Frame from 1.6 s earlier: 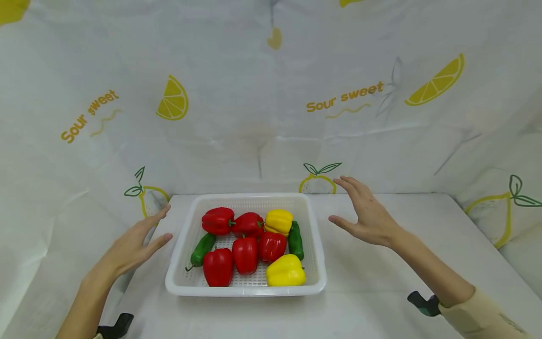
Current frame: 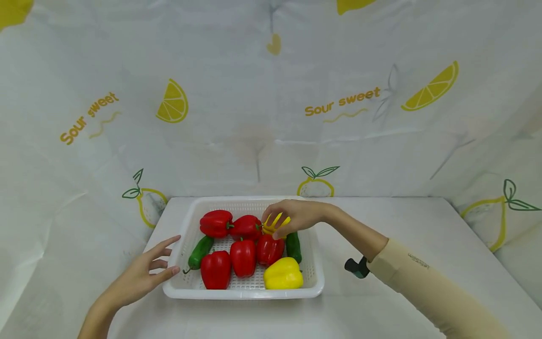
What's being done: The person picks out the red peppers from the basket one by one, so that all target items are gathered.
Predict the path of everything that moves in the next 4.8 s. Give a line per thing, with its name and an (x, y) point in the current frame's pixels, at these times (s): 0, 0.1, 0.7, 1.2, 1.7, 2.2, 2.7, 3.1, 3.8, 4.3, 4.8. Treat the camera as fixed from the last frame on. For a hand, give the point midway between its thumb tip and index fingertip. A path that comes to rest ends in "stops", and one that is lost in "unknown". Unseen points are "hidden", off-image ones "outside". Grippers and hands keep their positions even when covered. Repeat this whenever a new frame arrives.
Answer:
red bell pepper: (270, 250) (270, 250) (270, 250) (269, 249) (269, 250) (269, 250) (268, 250) (269, 242) (280, 226) (300, 212) (313, 208)
right hand: (274, 232) (273, 235) (273, 249) (274, 249) (275, 250) (274, 250) (273, 250) (274, 242) (287, 225) (309, 212) (323, 207)

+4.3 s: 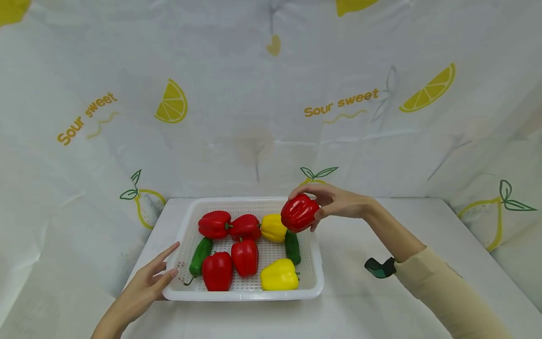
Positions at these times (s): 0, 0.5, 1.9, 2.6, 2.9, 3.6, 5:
red bell pepper: (300, 213) (313, 208) (349, 206) (353, 207) (352, 209) stops
right hand: (308, 213) (322, 207) (354, 202) (355, 207) (353, 210) (356, 214) (362, 198)

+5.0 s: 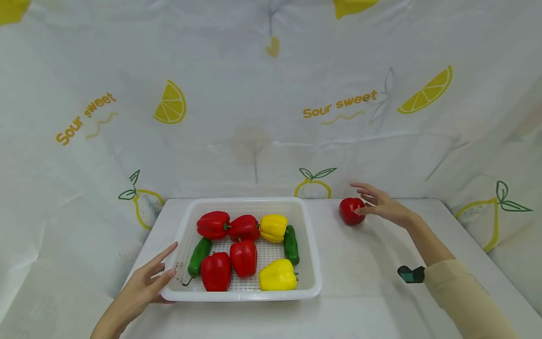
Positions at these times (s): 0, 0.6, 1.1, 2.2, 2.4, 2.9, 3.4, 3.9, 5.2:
right hand: (361, 199) (339, 193) (313, 196) (257, 217) (250, 224) (246, 240) (246, 252) (247, 260) (248, 242)

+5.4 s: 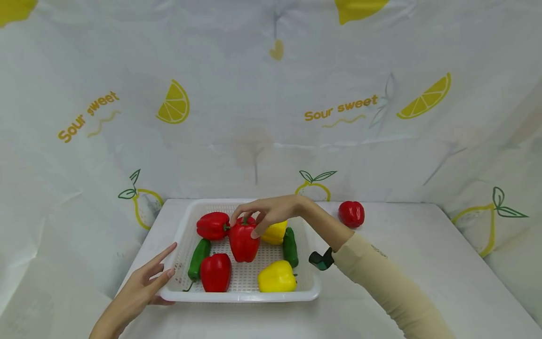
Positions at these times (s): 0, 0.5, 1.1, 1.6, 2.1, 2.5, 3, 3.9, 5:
red bell pepper: (244, 241) (264, 220) (291, 210) (316, 202) (346, 193) (364, 194) (378, 200) (378, 212) (373, 213)
right hand: (247, 233) (268, 210) (299, 200) (324, 193) (351, 193) (369, 193) (382, 200) (380, 210) (379, 210)

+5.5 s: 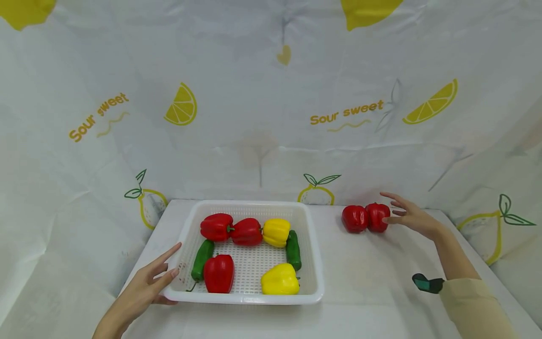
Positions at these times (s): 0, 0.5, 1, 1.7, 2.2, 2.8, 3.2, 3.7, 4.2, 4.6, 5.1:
right hand: (389, 208) (381, 196) (354, 191) (311, 198) (277, 209) (255, 213) (253, 222) (251, 233) (251, 234) (250, 231) (255, 219)

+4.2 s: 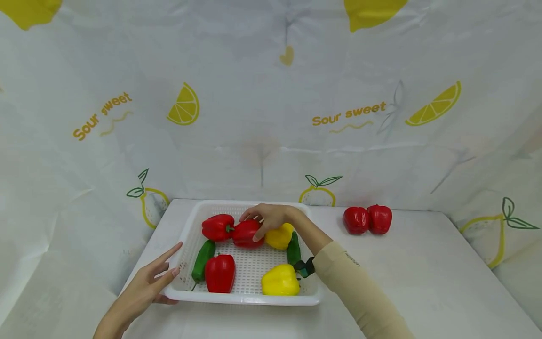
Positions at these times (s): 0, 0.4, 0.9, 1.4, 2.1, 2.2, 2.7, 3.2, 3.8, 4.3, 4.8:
red bell pepper: (247, 234) (246, 231) (251, 221) (271, 203) (294, 196) (299, 196) (319, 193) (336, 191) (353, 190) (366, 192) (380, 195)
right hand: (253, 234) (251, 231) (256, 219) (277, 201) (298, 190) (302, 191) (326, 191) (344, 189) (362, 189) (377, 186) (386, 193)

